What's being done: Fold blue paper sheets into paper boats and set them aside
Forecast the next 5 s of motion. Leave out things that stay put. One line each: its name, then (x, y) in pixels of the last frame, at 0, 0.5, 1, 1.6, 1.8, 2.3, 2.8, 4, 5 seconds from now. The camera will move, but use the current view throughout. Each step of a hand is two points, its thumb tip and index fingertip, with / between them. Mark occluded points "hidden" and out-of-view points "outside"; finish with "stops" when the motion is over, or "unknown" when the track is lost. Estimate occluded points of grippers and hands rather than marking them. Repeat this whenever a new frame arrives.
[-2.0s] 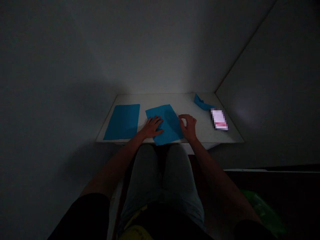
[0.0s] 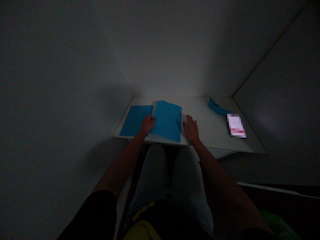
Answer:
blue paper sheet: (166, 121) (140, 121) (138, 120) (135, 119) stops
creased blue origami paper: (218, 109) (218, 109) (218, 109) (215, 107) (214, 107) (180, 133) (176, 133) (178, 126) (179, 125)
left hand: (154, 117)/(154, 119) (127, 121)/(126, 120) (147, 124)/(142, 118) (142, 123)/(138, 118) (147, 123)/(144, 117) (162, 119)/(163, 117) (172, 126)/(171, 121) (181, 128)/(178, 122) (179, 130)/(176, 121)
right hand: (183, 122)/(186, 114) (181, 124)/(185, 118) (180, 125)/(184, 119) (218, 112)/(220, 108) (219, 112)/(217, 110) (181, 125)/(180, 125) (176, 130)/(175, 127) (185, 120)/(185, 123) (182, 121)/(185, 121)

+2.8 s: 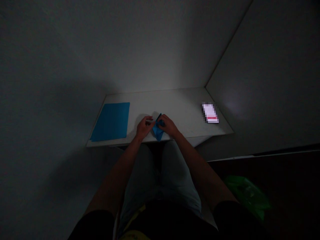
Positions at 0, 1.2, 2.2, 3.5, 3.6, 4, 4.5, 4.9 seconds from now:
creased blue origami paper: (158, 129) (159, 121) (160, 120) (157, 124) (157, 123) (156, 120) (152, 117) (153, 120)
left hand: (154, 122)/(152, 117) (163, 123)/(159, 117) (161, 125)/(157, 116) (156, 115)/(156, 114) (157, 114)/(157, 114) (144, 104)/(146, 106) (131, 103)/(132, 104) (136, 99)/(135, 99)
right hand: (159, 126)/(157, 123) (166, 115)/(166, 117) (163, 116)/(165, 115) (159, 118)/(159, 119) (159, 118)/(159, 119) (163, 114)/(163, 116) (166, 113)/(165, 112) (172, 117)/(172, 116)

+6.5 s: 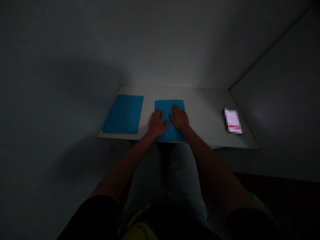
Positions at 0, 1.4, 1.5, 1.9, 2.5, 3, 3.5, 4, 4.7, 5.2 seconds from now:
creased blue origami paper: (170, 120) (172, 123) (168, 121) (132, 110) (128, 115) (131, 116) (144, 115) (171, 118) (173, 125) (176, 122)
left hand: (169, 121)/(163, 111) (162, 117)/(157, 112) (157, 115)/(155, 112) (120, 106)/(117, 102) (132, 116)/(126, 110) (129, 118)/(117, 106) (135, 109)/(138, 104) (159, 113)/(159, 106) (163, 118)/(156, 110) (161, 119)/(159, 117)
right hand: (170, 114)/(172, 106) (179, 124)/(181, 114) (180, 123)/(182, 113) (180, 123)/(183, 113) (181, 123)/(182, 115) (181, 122)/(182, 115) (181, 122)/(182, 115) (188, 118)/(183, 118) (185, 121)/(185, 122) (191, 119)/(190, 116)

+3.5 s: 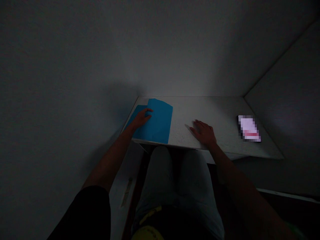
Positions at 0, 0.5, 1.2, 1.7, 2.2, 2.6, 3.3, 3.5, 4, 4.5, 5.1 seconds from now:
creased blue origami paper: (157, 121) (182, 124) (184, 131) (187, 128) (186, 128) (187, 134) (187, 133) (187, 133) (186, 131) (182, 132) (180, 131)
left hand: (150, 116)/(152, 111) (170, 119)/(170, 113) (174, 124)/(168, 117) (172, 125)/(171, 124) (172, 124)/(170, 124) (170, 124)/(171, 124) (181, 131)/(181, 125) (187, 135)/(186, 126) (185, 133)/(182, 122) (183, 141)/(184, 138) (176, 127)/(171, 123)
right hand: (191, 128)/(193, 122) (198, 124)/(194, 125) (195, 126)/(195, 128) (201, 124)/(201, 122) (201, 125)/(199, 125) (203, 125)/(199, 126) (195, 127)/(195, 123) (192, 131)/(190, 125) (188, 133)/(188, 125) (203, 123)/(196, 121) (192, 129)/(192, 125)

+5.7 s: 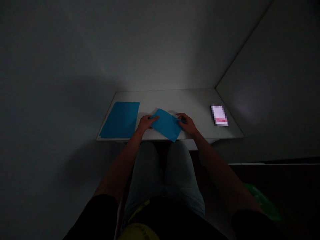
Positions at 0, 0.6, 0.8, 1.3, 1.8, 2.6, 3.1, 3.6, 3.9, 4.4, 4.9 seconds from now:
creased blue origami paper: (166, 125) (169, 125) (169, 132) (171, 129) (170, 129) (170, 130) (170, 130) (170, 129) (170, 128) (169, 133) (169, 125)
left hand: (159, 117)/(155, 119) (160, 125)/(159, 116) (159, 126)/(163, 123) (165, 134)/(167, 126) (167, 140)/(168, 129) (168, 139)/(167, 133) (166, 135)/(167, 131) (164, 131)/(166, 125) (166, 133)/(170, 131) (159, 141)/(163, 135) (157, 122)/(154, 116)
right hand: (178, 122)/(175, 115) (177, 119)/(176, 115) (173, 124)/(172, 124) (172, 124)/(172, 124) (174, 139)/(172, 128) (176, 136)/(174, 131) (174, 132)/(174, 131) (176, 130)/(174, 126) (175, 131)/(172, 127) (181, 141)/(175, 133) (180, 122)/(181, 114)

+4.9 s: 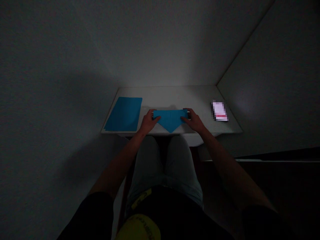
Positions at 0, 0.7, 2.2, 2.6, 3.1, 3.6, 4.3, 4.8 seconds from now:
creased blue origami paper: (170, 119) (170, 129) (170, 130) (171, 131) (171, 134) (172, 116) stops
left hand: (159, 117)/(156, 111) (158, 134)/(162, 127) (158, 130)/(156, 124) (158, 130)/(160, 122) (156, 135)/(160, 131) (159, 121)/(158, 118) stops
right hand: (181, 117)/(183, 109) (182, 135)/(177, 127) (182, 128)/(180, 122) (182, 128)/(182, 125) (183, 136)/(180, 130) (183, 121)/(184, 119) (179, 120)/(180, 116) (179, 120)/(180, 116)

